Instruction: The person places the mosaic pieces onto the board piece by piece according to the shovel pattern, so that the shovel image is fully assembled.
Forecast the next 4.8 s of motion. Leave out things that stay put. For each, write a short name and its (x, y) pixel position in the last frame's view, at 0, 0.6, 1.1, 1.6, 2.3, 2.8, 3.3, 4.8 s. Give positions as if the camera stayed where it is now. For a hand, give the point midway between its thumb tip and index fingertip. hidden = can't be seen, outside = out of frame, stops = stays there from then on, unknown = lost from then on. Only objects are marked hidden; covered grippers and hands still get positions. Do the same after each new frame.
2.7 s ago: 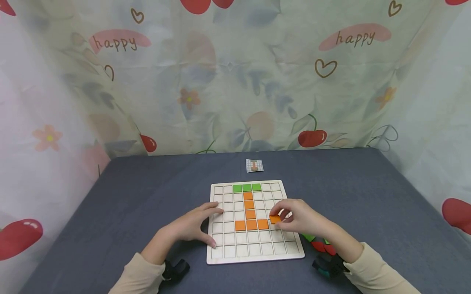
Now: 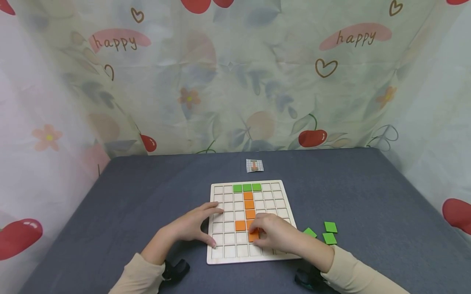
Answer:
green square tile: (330, 227) (330, 227) (330, 227) (330, 227) (330, 227) (329, 223) (315, 217) (275, 229)
right hand: (251, 235) (251, 235) (278, 216) (315, 215) (327, 225) (326, 222) (314, 217) (274, 229)

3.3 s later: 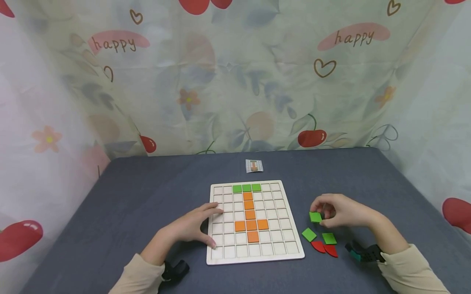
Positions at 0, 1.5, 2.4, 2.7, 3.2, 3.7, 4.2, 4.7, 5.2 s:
green square tile: (315, 217) (275, 230) (268, 234) stops
right hand: (313, 217) (274, 229) (268, 231) (267, 232) (266, 233) (267, 230) (296, 221) (309, 229) (308, 231)

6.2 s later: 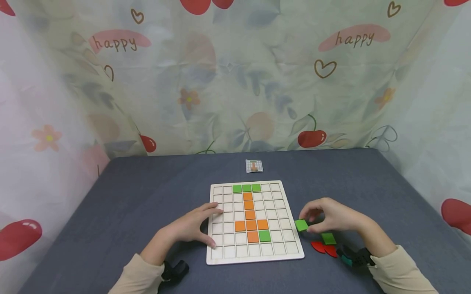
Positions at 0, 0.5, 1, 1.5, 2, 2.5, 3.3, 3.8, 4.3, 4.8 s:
green square tile: (301, 225) (287, 224) (275, 227) (268, 228) (256, 232) (248, 234) (241, 237) stops
right hand: (301, 223) (287, 222) (276, 225) (270, 227) (258, 230) (250, 233) (244, 234) (244, 235) (244, 234) (272, 222)

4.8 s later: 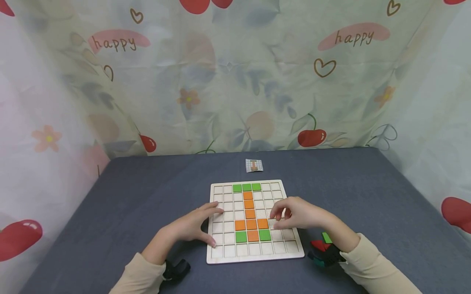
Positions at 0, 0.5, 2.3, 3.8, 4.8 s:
green square tile: (327, 238) (327, 238) (314, 226) (270, 236) (257, 246)
right hand: (272, 221) (312, 225) (314, 225) (271, 234) (261, 243)

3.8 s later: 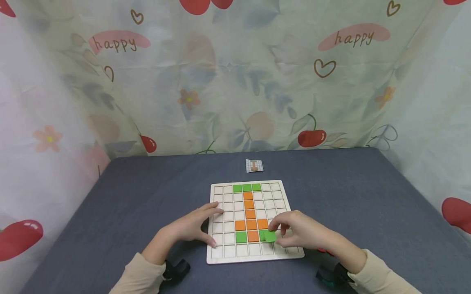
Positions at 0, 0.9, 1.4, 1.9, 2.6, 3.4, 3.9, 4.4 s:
green square tile: (270, 236) (257, 246) stops
red quarter-circle tile: (322, 251) (322, 251) (322, 251) (322, 251) (322, 251) (322, 251) (317, 243) (301, 235)
right hand: (271, 234) (261, 243) (259, 245) (259, 245) (284, 228) (314, 242) (315, 242) (299, 234)

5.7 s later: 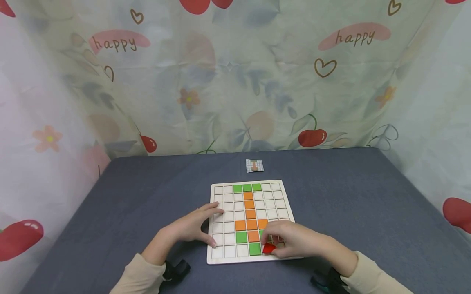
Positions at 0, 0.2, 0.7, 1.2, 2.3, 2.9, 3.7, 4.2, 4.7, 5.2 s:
red quarter-circle tile: (332, 250) (332, 250) (332, 250) (332, 250) (332, 250) (332, 250) (324, 241) (304, 230) (286, 230) (271, 233)
right hand: (267, 245) (266, 245) (266, 243) (266, 244) (303, 230) (325, 243) (321, 240) (299, 229) (282, 230) (267, 233)

